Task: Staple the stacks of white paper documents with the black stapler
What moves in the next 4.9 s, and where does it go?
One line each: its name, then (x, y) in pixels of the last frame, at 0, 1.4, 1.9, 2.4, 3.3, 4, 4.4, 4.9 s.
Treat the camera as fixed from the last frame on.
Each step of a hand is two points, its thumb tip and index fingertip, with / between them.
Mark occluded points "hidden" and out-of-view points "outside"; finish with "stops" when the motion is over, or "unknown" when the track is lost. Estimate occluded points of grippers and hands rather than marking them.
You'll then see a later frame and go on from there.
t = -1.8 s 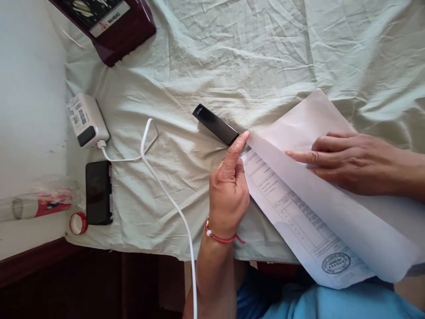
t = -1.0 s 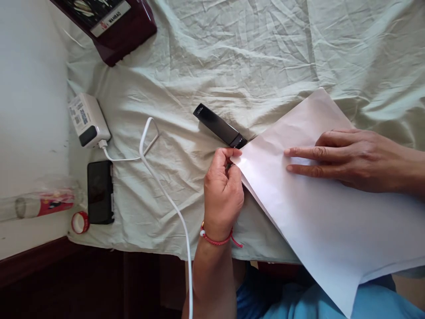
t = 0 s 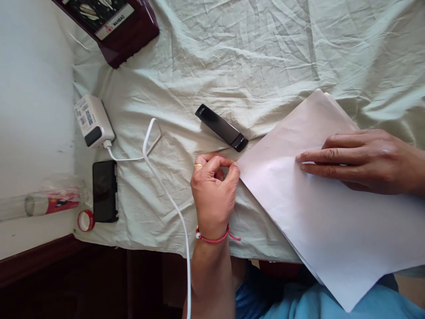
stack of white paper documents: (339, 197) (339, 197) (340, 197) (341, 197) (346, 189) (332, 175) (327, 151) (327, 140)
left hand: (231, 165)/(236, 167) (237, 162)/(244, 162) (238, 164)/(247, 161) (240, 165)/(245, 160) (246, 156)/(239, 157) (250, 150)/(248, 165) (271, 162)/(259, 168) (273, 168)/(264, 175)

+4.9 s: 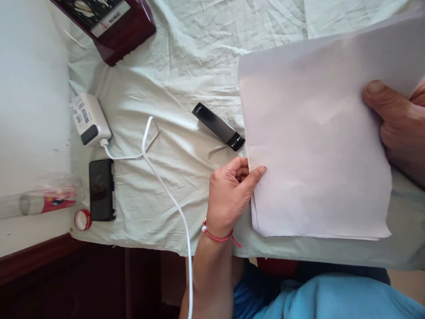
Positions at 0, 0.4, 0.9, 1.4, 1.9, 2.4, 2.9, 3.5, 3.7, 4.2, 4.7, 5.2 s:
stack of white paper documents: (322, 137) (322, 138) (324, 133) (325, 132) (326, 132) (321, 132) (322, 136) (325, 135) (325, 133) (334, 149) (349, 182) (351, 181)
left hand: (269, 165)/(261, 172) (261, 166)/(256, 186) (260, 172)/(259, 181) (258, 169)/(251, 165) (267, 168)/(256, 171) (257, 164)/(250, 171) (258, 164)/(251, 171) (253, 162)/(259, 168) (256, 158)/(257, 175) (267, 168)/(259, 186) (251, 158)/(248, 152) (251, 152)/(249, 164)
right hand: (360, 87)/(355, 104) (362, 85)/(353, 93) (359, 86)/(357, 84) (366, 83)/(351, 86) (367, 81)/(349, 85) (361, 86)/(350, 82) (358, 85)/(352, 89) (355, 89)/(356, 90) (362, 81)/(359, 81) (361, 82)/(352, 91) (339, 119)/(339, 137) (346, 112)/(340, 130)

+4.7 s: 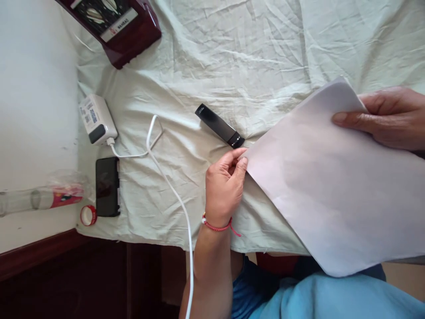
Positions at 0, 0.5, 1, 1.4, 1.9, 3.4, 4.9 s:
stack of white paper documents: (342, 179) (344, 178) (343, 178) (343, 178) (343, 178) (345, 173) (334, 165)
left hand: (250, 156)/(247, 151) (250, 150)/(248, 162) (251, 159)/(246, 154) (242, 156)/(244, 155) (244, 162)/(248, 163) (247, 155)/(251, 159) (226, 152)/(233, 129)
right hand: (333, 119)/(335, 136) (338, 113)/(335, 130) (334, 113)/(328, 126) (333, 114)/(327, 127) (330, 115)/(326, 126) (344, 104)/(330, 112) (328, 109)/(334, 121)

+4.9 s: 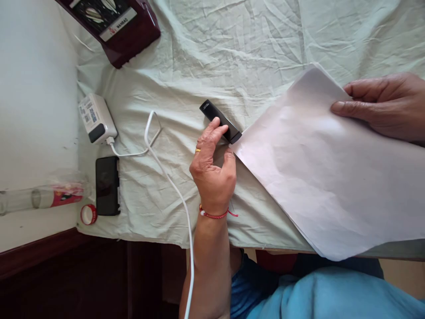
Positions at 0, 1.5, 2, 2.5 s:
stack of white paper documents: (332, 163) (334, 163) (331, 166) (333, 139)
left hand: (225, 150)/(231, 127) (219, 156)/(236, 121) (211, 152)/(227, 123) (185, 138)/(217, 149)
right hand: (327, 107)/(333, 119) (329, 108)/(333, 118) (327, 111)/(330, 121) (351, 83)/(340, 80)

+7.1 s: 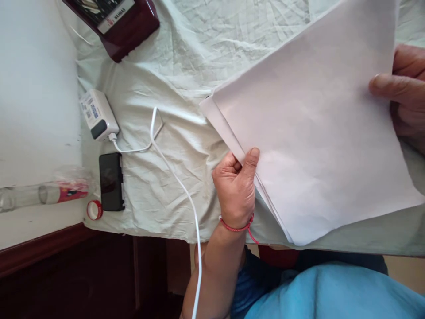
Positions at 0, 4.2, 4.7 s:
stack of white paper documents: (322, 128) (327, 134) (330, 135)
left hand: (259, 146)/(254, 158) (254, 150)/(262, 157) (260, 163)/(275, 150)
right hand: (353, 76)/(338, 81) (356, 71)/(352, 85) (358, 69)/(349, 79)

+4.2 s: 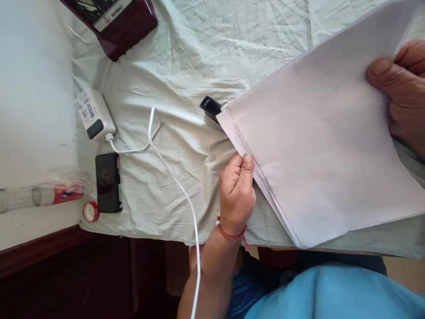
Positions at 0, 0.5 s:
left hand: (253, 150)/(261, 157) (259, 164)/(274, 151)

